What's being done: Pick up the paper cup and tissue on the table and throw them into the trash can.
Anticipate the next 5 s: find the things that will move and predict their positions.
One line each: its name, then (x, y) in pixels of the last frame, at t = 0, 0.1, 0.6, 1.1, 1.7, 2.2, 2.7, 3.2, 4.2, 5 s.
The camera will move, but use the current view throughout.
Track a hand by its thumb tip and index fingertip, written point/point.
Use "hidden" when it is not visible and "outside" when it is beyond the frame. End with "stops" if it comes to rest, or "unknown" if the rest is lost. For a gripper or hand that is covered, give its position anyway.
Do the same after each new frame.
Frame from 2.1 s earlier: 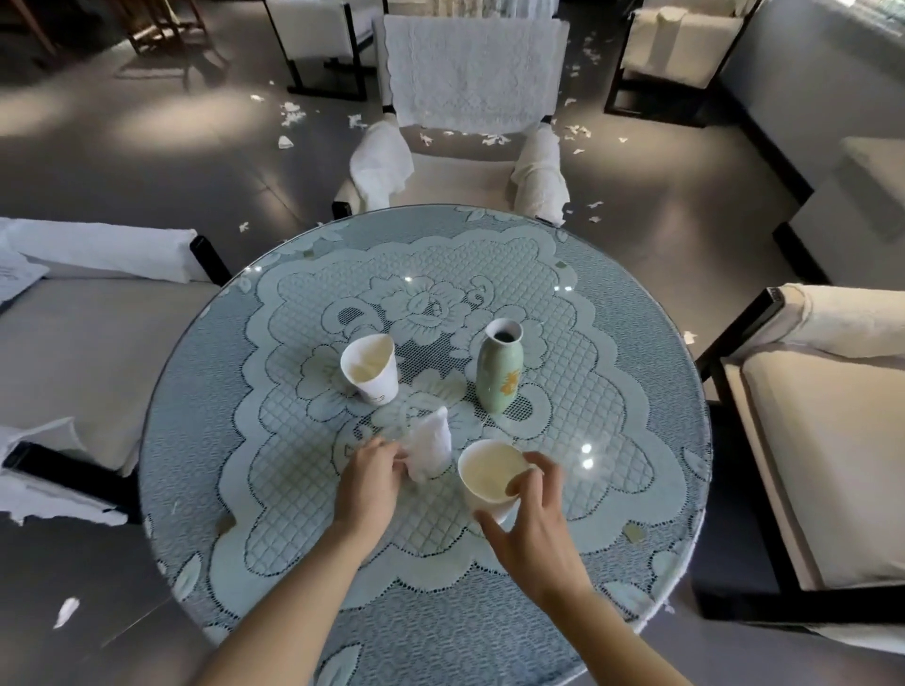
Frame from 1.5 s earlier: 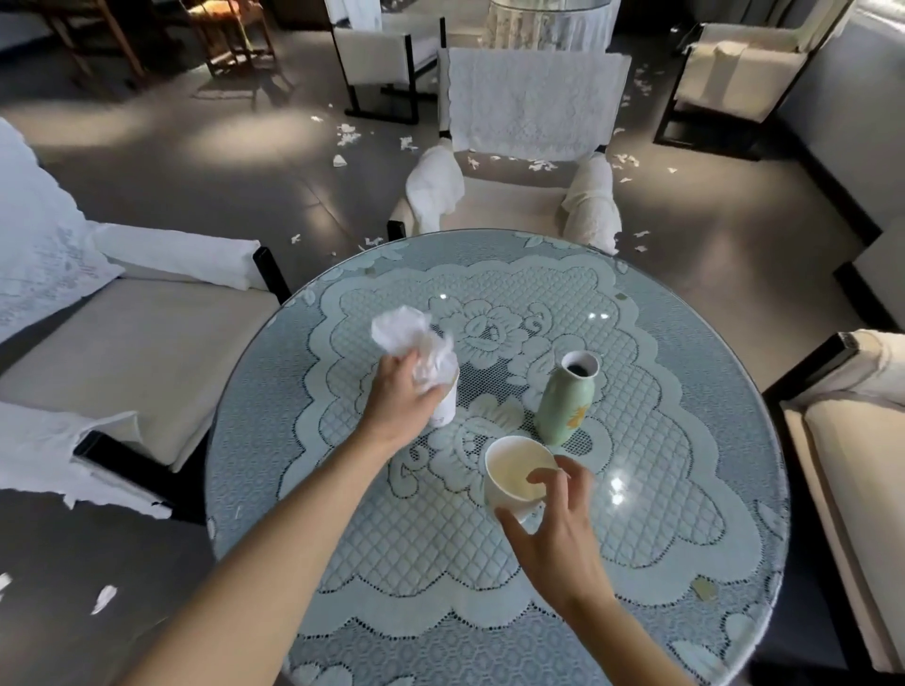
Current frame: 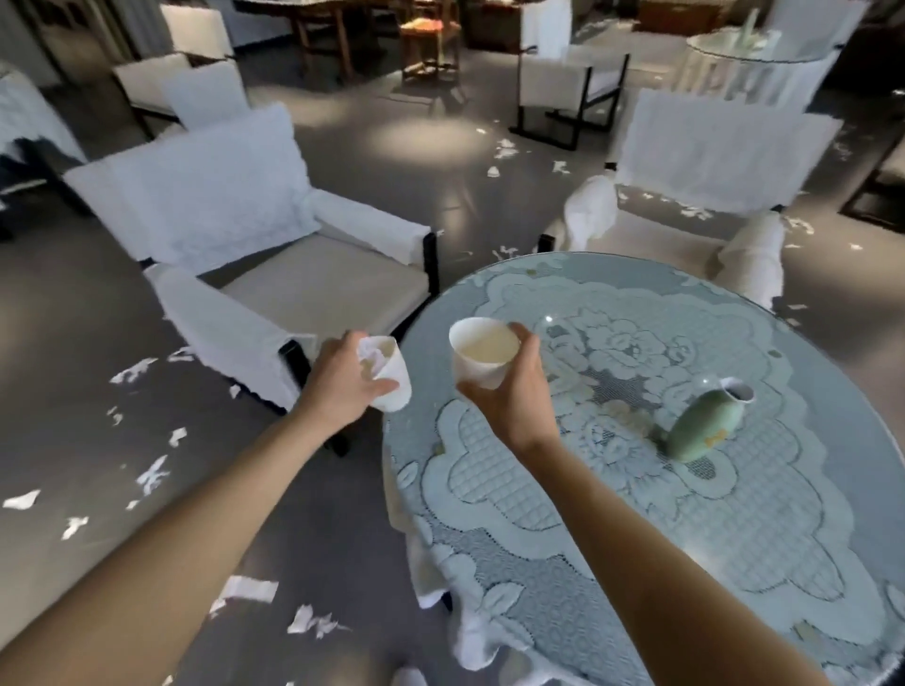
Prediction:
dented white paper cup: (387, 375) (356, 350) (345, 228) (427, 160) (496, 95) (577, 49) (665, 31) (757, 37) outside outside
white paper cup: (482, 352) (448, 327) (392, 217) (459, 144) (542, 74) (606, 36) (687, 22) (784, 32) outside outside
crumpled white tissue: (372, 354) (340, 331) (336, 212) (422, 146) (493, 85) (576, 40) (664, 24) (759, 32) outside outside
left hand: (395, 387)/(368, 342) (359, 360)/(333, 313) (342, 232)/(332, 200) (424, 157)/(420, 137) (496, 94)/(490, 79) (578, 46)/(575, 34) (666, 29)/(666, 18) (757, 35)/(760, 28) outside outside
right hand: (458, 378)/(506, 324) (427, 356)/(471, 299) (380, 232)/(415, 201) (449, 154)/(484, 132) (533, 83)/(558, 64) (597, 43)/(620, 30) (678, 27)/(701, 16) (774, 38)/(797, 31) outside outside

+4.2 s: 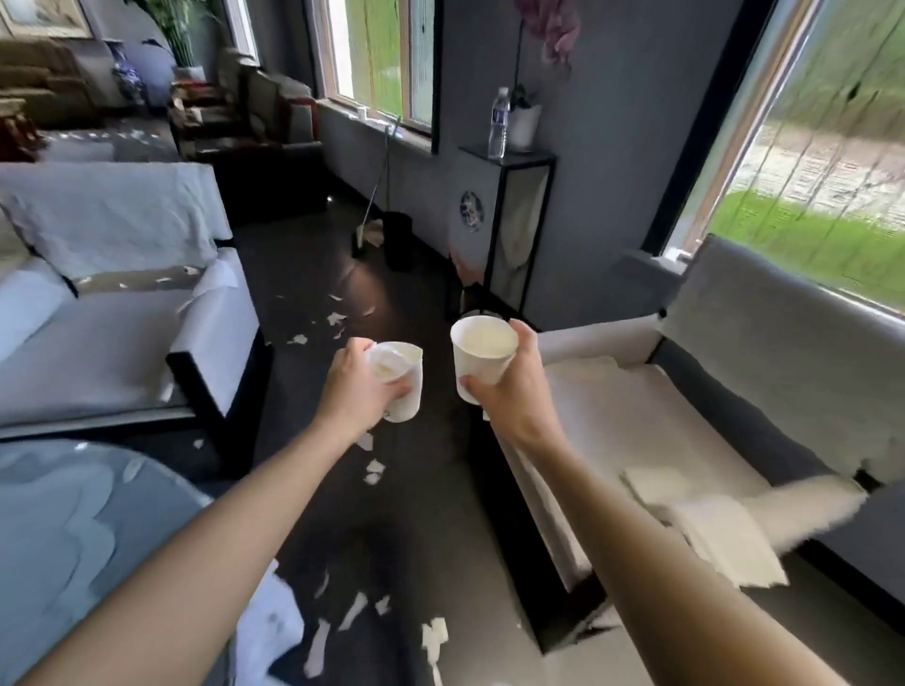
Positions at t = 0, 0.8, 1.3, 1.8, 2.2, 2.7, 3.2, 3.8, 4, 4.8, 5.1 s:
dented white paper cup: (400, 382) (362, 173) (367, 135) (377, 139) (386, 180) (391, 207) hidden hidden hidden hidden hidden
white paper cup: (482, 355) (403, 161) (390, 131) (398, 138) (401, 178) (396, 210) hidden hidden hidden hidden hidden
crumpled white tissue: (387, 364) (357, 169) (363, 132) (376, 137) (386, 178) hidden hidden hidden hidden hidden hidden
left hand: (415, 378)/(374, 343) (366, 175)/(347, 163) (370, 137)/(358, 127) (378, 140)/(374, 135) (386, 179)/(386, 178) (391, 207)/(394, 205) (416, 137)/(428, 133) (373, 108)/(391, 97) (350, 112)/(366, 102) (214, 173)/(211, 168) (73, 262)/(62, 283)
right hand: (462, 374)/(508, 318) (395, 166)/(412, 149) (383, 133)/(399, 125) (392, 142)/(407, 138) (395, 181)/(408, 180) (394, 210)/(409, 210) (415, 131)/(429, 130) (368, 115)/(366, 106) (336, 118)/(326, 109) (163, 162)/(102, 151) (21, 248)/outside

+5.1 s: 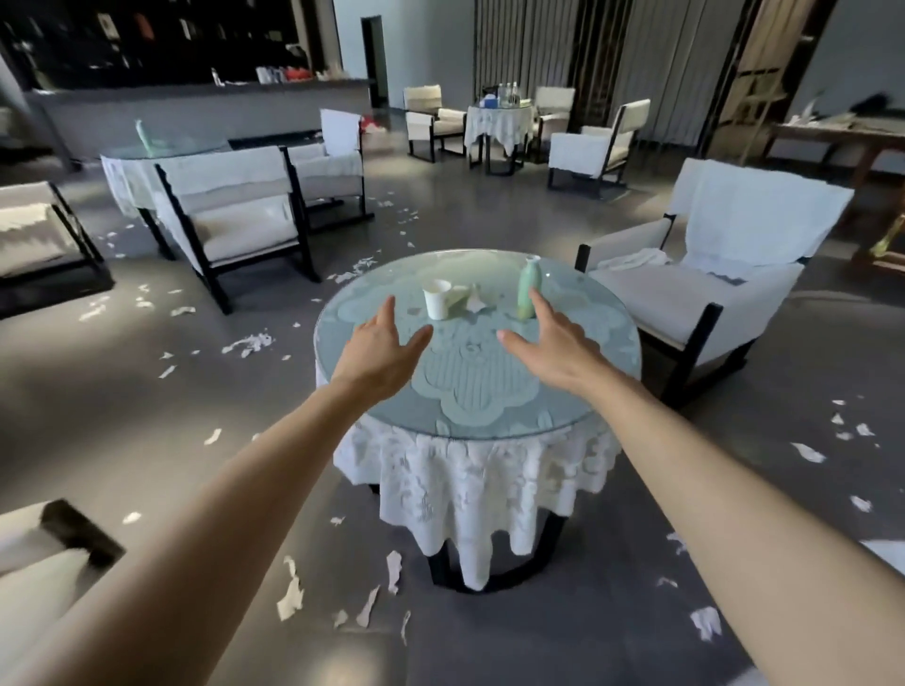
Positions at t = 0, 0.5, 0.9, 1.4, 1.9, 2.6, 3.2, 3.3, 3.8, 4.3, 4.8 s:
white paper cup: (437, 298) (437, 298) (433, 297) (406, 294) (392, 297) (404, 285) (420, 297) (419, 298) (500, 309) (877, 597) hidden
flattened paper cup with red print: (457, 297) (457, 297) (457, 297) (457, 297) (457, 297) (452, 299) (449, 319) (448, 318) (537, 328) outside hidden
small white tissue: (475, 301) (475, 301) (475, 301) (441, 318) (432, 327) (459, 276) (453, 291) (452, 291) (552, 300) hidden hidden
left hand: (430, 325)/(390, 291) (438, 281)/(411, 266) (441, 299)/(421, 276) (415, 294)/(397, 277) (402, 297)/(383, 281) (413, 284)/(395, 268) (426, 301)/(415, 281) (426, 302)/(415, 281) (505, 316)/(502, 285) (868, 627)/outside unknown
right hand: (497, 326)/(533, 282) (470, 271)/(486, 276) (466, 279)/(478, 291) (443, 319)/(441, 319) (428, 328)/(428, 323) (451, 270)/(455, 273) (441, 299)/(445, 295) (440, 298)/(444, 293) (530, 304)/(546, 286) outside unknown

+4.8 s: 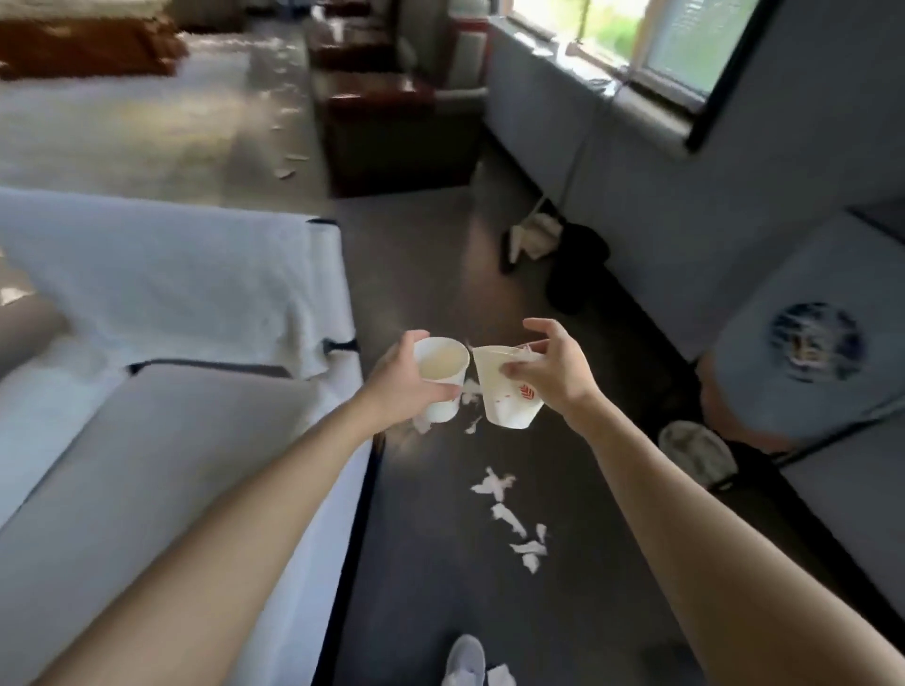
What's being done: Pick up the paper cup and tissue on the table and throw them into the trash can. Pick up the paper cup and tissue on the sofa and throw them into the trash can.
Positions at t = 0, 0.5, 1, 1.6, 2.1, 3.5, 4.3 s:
white paper cup: (440, 375) (516, 208) (545, 116) (582, 185) (570, 217) hidden hidden
flattened paper cup with red print: (508, 386) (563, 222) (576, 131) (597, 194) (579, 230) hidden hidden
left hand: (458, 390)/(427, 333) (528, 210)/(507, 182) (552, 121)/(544, 106) (581, 186)/(582, 179) (568, 219)/(569, 210) outside outside
right hand: (500, 368)/(522, 322) (561, 200)/(580, 179) (578, 115)/(593, 106) (601, 187)/(614, 186) (581, 225)/(597, 231) outside outside

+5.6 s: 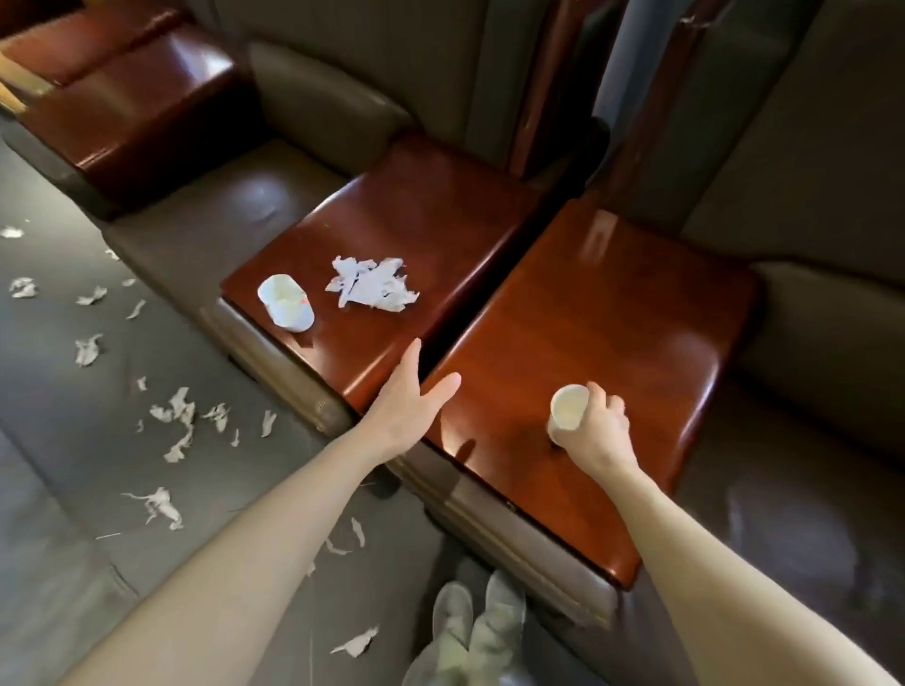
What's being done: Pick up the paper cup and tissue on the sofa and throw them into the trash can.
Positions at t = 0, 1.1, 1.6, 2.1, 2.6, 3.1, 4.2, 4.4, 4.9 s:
white paper cup: (567, 413) (413, 227) (346, 224) (339, 233) (457, 157) outside hidden hidden hidden
crumpled paper cup: (286, 303) (286, 303) (286, 303) (301, 301) (392, 168) outside hidden hidden hidden
torn white tissue: (372, 283) (383, 272) (246, 261) (302, 292) (392, 151) outside hidden hidden hidden
left hand: (454, 371)/(416, 331) (377, 267)/(397, 271) (237, 263)/(236, 242) (322, 295)/(291, 282) (410, 152)/(387, 132) outside unknown
right hand: (552, 426)/(592, 379) (408, 233)/(437, 198) (340, 229)/(371, 195) (334, 242)/(364, 206) (445, 171)/(512, 130) outside unknown

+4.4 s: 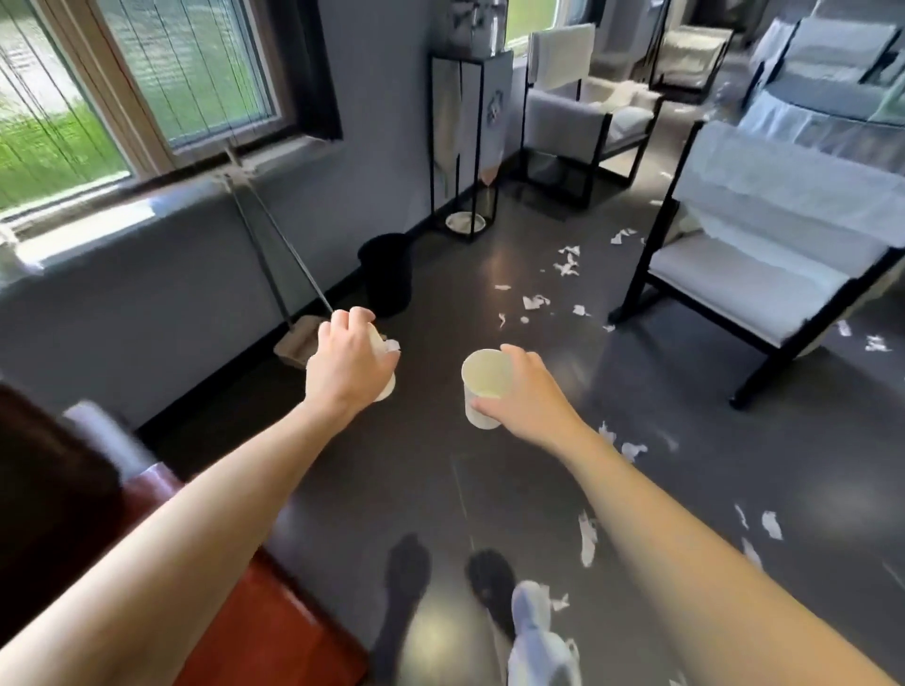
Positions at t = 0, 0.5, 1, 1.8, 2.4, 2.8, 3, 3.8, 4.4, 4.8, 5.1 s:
white paper cup: (486, 385) (455, 209) (408, 167) (391, 242) hidden hidden hidden hidden hidden hidden hidden
crumpled paper cup: (383, 368) (393, 201) (368, 165) (376, 241) hidden hidden hidden hidden hidden hidden hidden
torn white tissue: (392, 347) (390, 199) (366, 169) (376, 244) hidden hidden hidden hidden hidden hidden hidden
long-handled broom: (328, 307) (328, 307) (328, 307) (328, 307) (328, 307) (328, 307) (328, 307) (331, 306) (338, 286) (365, 284) (386, 270)
beige long-handled dustpan: (298, 342) (298, 342) (298, 342) (298, 342) (298, 342) (298, 342) (298, 342) (294, 317) (306, 313) (322, 310) (340, 304)
left hand: (389, 339)/(367, 314) (388, 192)/(370, 182) (366, 164)/(353, 161) (381, 238)/(367, 242) (339, 172)/(330, 169) (253, 147)/(240, 134) (244, 170)/(241, 160) (244, 174)/(250, 171) (273, 166)/(274, 175) (302, 180)/(314, 173) (328, 170)/(338, 162)
right hand: (469, 398)/(498, 355) (448, 212)/(459, 190) (403, 169)/(411, 158) (390, 242)/(391, 233) (355, 173)/(354, 167) (269, 136)/(269, 132) (243, 142)/(249, 139) (226, 157)/(228, 156) (311, 118)/(313, 104) (362, 145)/(359, 130) (389, 113)/(380, 97)

